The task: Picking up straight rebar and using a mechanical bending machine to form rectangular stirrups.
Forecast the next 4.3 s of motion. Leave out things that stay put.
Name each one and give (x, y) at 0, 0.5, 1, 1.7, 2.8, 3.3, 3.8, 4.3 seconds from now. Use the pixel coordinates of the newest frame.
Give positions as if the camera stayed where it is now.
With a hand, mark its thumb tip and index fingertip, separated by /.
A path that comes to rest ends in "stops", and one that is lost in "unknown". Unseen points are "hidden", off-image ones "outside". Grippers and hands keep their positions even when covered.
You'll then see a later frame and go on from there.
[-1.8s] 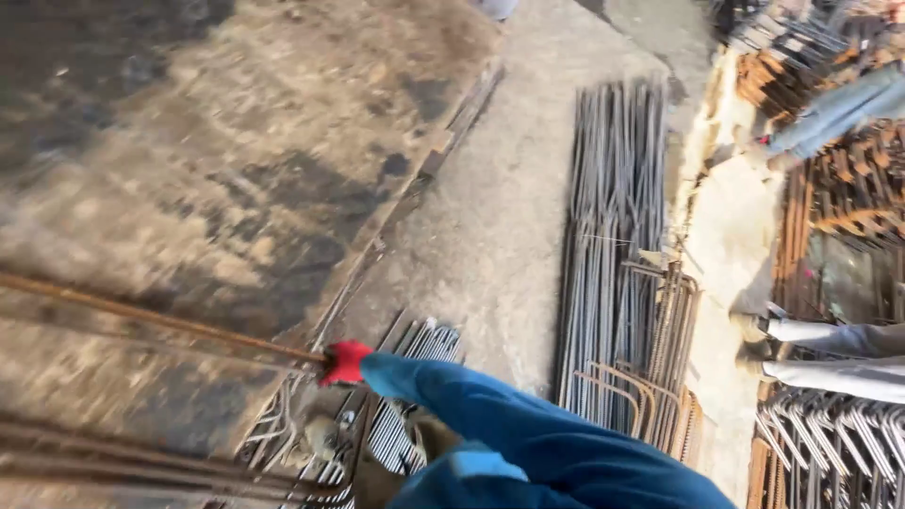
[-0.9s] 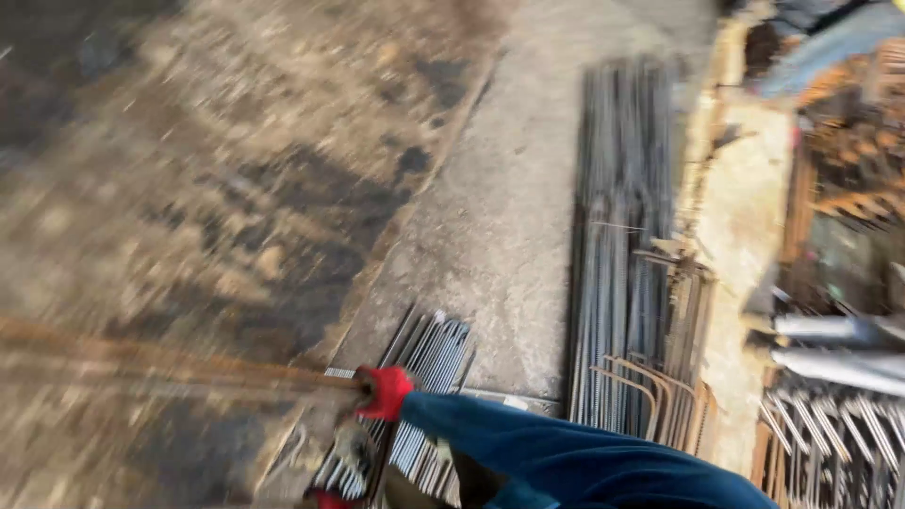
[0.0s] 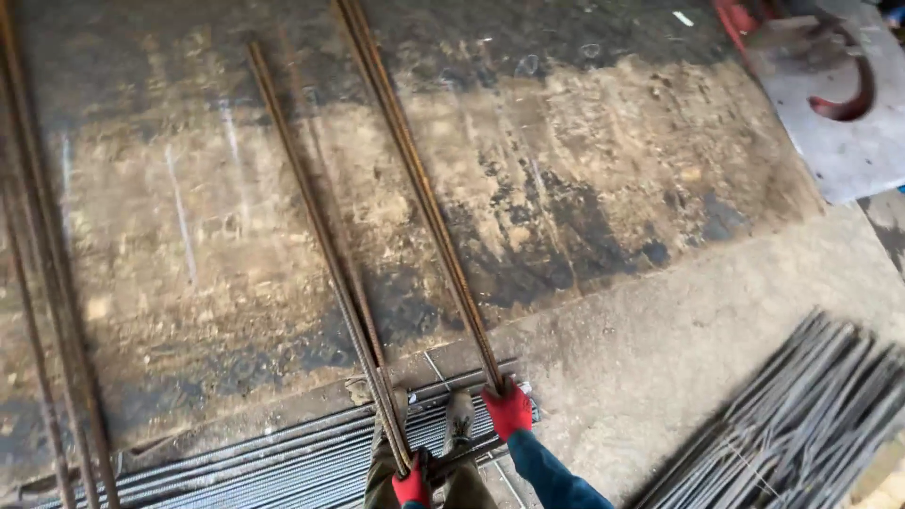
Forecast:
bundle of rusty U-shaped rebar: (421, 198) (452, 243) (454, 258) (438, 258) (523, 323) (733, 212) (720, 171) (711, 181)
left hand: (422, 443)/(421, 451) (411, 445)/(389, 450) (309, 507)/(315, 490) (305, 442)/(297, 459) unknown
right hand: (486, 391)/(491, 391) (475, 399)/(486, 401) (357, 444)/(379, 444) (460, 272)/(452, 246) (556, 315)/(529, 296) (749, 215)/(738, 201) (720, 190)/(735, 161) (712, 190)/(725, 161)

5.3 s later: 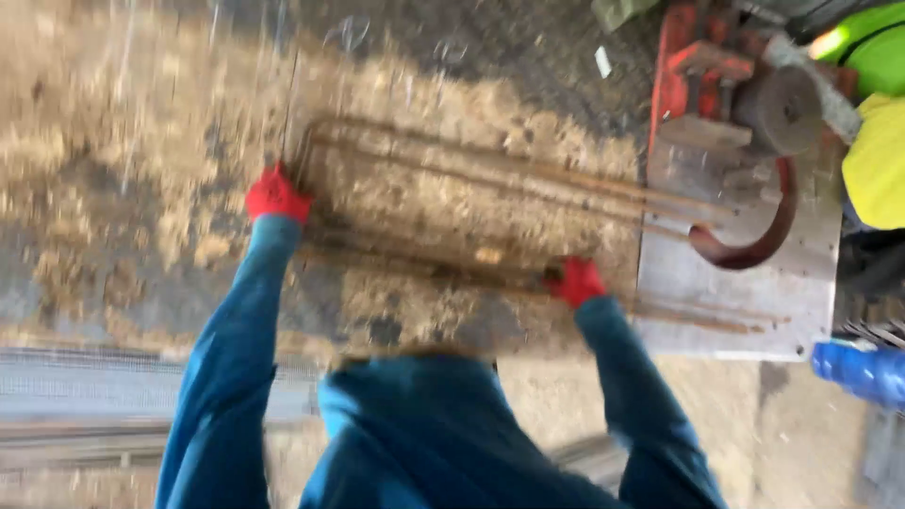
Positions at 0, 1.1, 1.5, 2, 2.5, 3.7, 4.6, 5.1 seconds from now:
bundle of rusty U-shaped rebar: (509, 277) (528, 274) (533, 288) (512, 280) (506, 279) (512, 282) (496, 276) (485, 274)
left hand: (311, 188)/(282, 163) (290, 174)/(272, 171) (279, 210)/(263, 208) (290, 187)/(264, 160) (277, 197)/(261, 178) (284, 192)/(271, 182) (446, 279)/(449, 249) (436, 256)/(431, 261)
right hand: (542, 267)/(557, 251) (604, 206)/(615, 177) (608, 210)/(608, 189) (603, 216)/(614, 178) (584, 205)/(594, 171) (588, 209)/(603, 190) (581, 202)/(581, 187) (574, 198)/(578, 183)

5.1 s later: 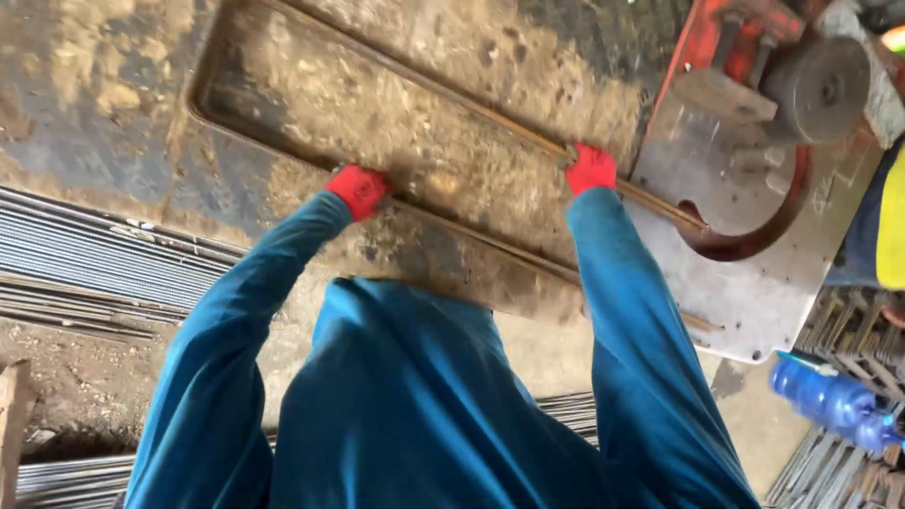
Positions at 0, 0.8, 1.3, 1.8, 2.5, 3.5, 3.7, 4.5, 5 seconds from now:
bundle of rusty U-shaped rebar: (445, 223) (413, 217) (446, 212) (448, 219) (463, 227) (493, 242) (493, 243) (514, 256) (482, 238)
left hand: (389, 189)/(382, 193) (483, 261)/(493, 236) (490, 247)/(497, 223) (501, 254)/(502, 227) (511, 281)/(507, 239) (618, 348)/(640, 312) (634, 331)/(653, 295) (646, 308)/(651, 302) (632, 299)/(633, 288)
right hand: (564, 162)/(573, 146) (574, 389)/(587, 386) unknown

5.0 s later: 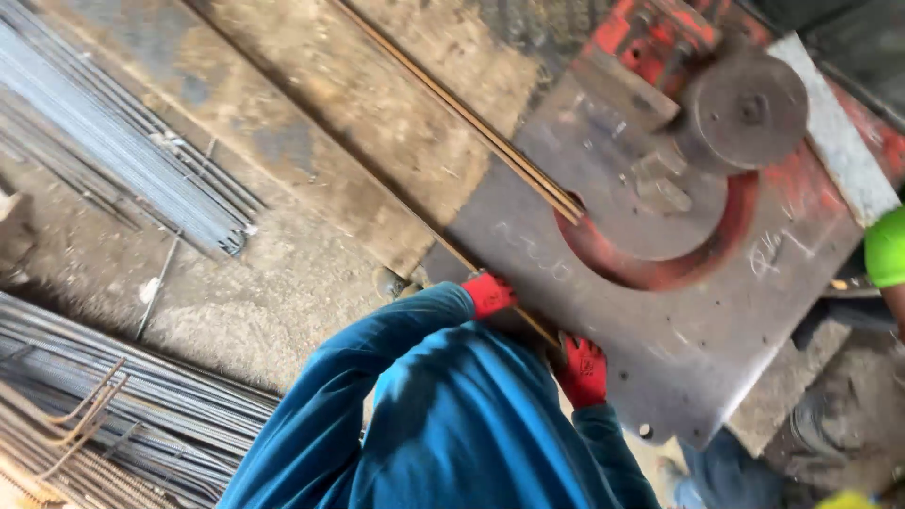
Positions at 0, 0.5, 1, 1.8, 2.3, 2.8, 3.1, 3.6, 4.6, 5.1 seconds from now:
bundle of rusty U-shaped rebar: (353, 158) (365, 173) (338, 146) (340, 150) (345, 153) (336, 147) (360, 155) (351, 150) (379, 144) (472, 161)
left hand: (515, 304)/(518, 291) (517, 269)/(541, 235) (522, 184)/(535, 165) (559, 231)/(583, 192) (564, 217)/(573, 196) (563, 203)/(565, 201) (557, 211)/(582, 200) (556, 223)/(563, 201) (593, 175)/(594, 176) (702, 194)/(702, 199)
right hand: (551, 358)/(563, 333) (560, 355)/(565, 339) (553, 351)/(560, 350) (558, 345)/(564, 337) (552, 347)/(556, 336) (547, 337)/(550, 329) (552, 343)/(559, 328) (550, 344)/(555, 334) (595, 343)/(599, 324) (707, 360)/(709, 350)

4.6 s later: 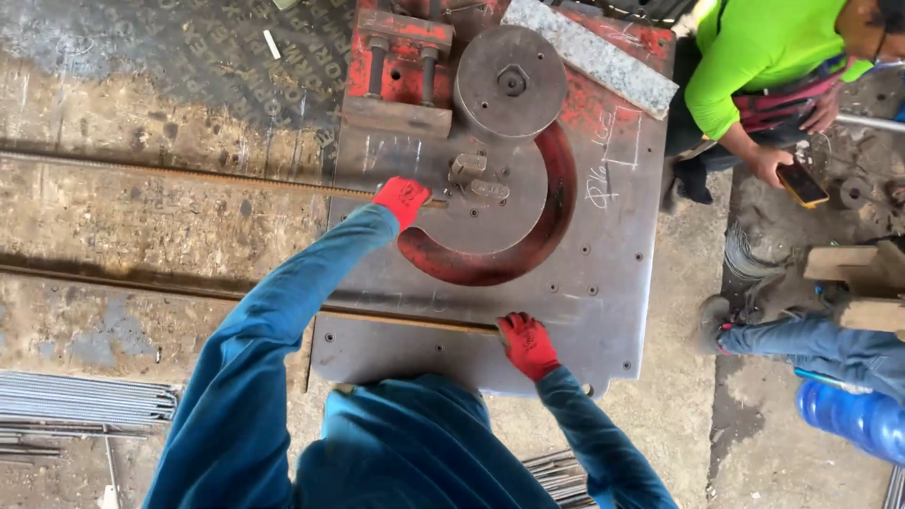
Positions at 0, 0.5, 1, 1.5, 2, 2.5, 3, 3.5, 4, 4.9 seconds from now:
bundle of rusty U-shaped rebar: (191, 294) (295, 256) (305, 260) (322, 255) (337, 253) (319, 245) (269, 242) (257, 251) (257, 245) (275, 250)
left hand: (420, 200)/(421, 201) (520, 167)/(522, 172) (524, 255)/(528, 221) (418, 268)/(420, 269) (412, 267)/(413, 268) (363, 249)/(347, 234) (27, 188)/(8, 198) (31, 192)/(35, 190) (78, 90)/(86, 93) (60, 112)/(69, 106)
right hand: (504, 344)/(499, 325) (600, 308)/(598, 298) (594, 312)/(590, 294) (578, 303)/(577, 277) (513, 301)/(511, 270) (459, 273)/(465, 253) (211, 265)/(205, 227) (89, 240)/(90, 216) (106, 236)/(108, 218) (84, 237)/(85, 223)

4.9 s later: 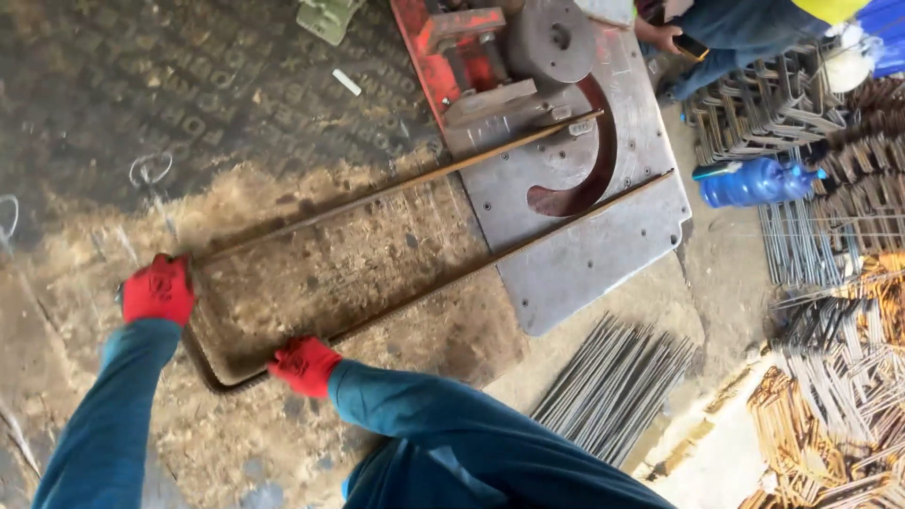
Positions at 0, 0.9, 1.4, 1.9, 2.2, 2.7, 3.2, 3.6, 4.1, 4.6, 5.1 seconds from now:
bundle of rusty U-shaped rebar: (460, 277) (399, 310) (422, 278) (415, 272) (426, 280) (425, 279) (394, 279) (454, 234) (484, 242) (528, 240) (528, 240)
left hand: (187, 278)/(183, 268) (225, 354)/(217, 371) (215, 318)/(212, 337) (232, 312)/(225, 329) (238, 307)/(241, 322) (240, 294)/(247, 304) (244, 302)/(247, 307) (215, 293)/(199, 326) (262, 277)/(196, 274) (585, 300)/(582, 281) (606, 263)/(595, 235)
right hand: (282, 378)/(270, 367) (265, 281)/(239, 236) (266, 224)/(252, 202) (271, 216)/(258, 198) (280, 210)/(264, 195) (284, 199)/(265, 180) (307, 245)/(298, 203) (430, 346)/(436, 323) (520, 327)/(518, 309) (608, 267)/(617, 246) (645, 214)/(650, 191)

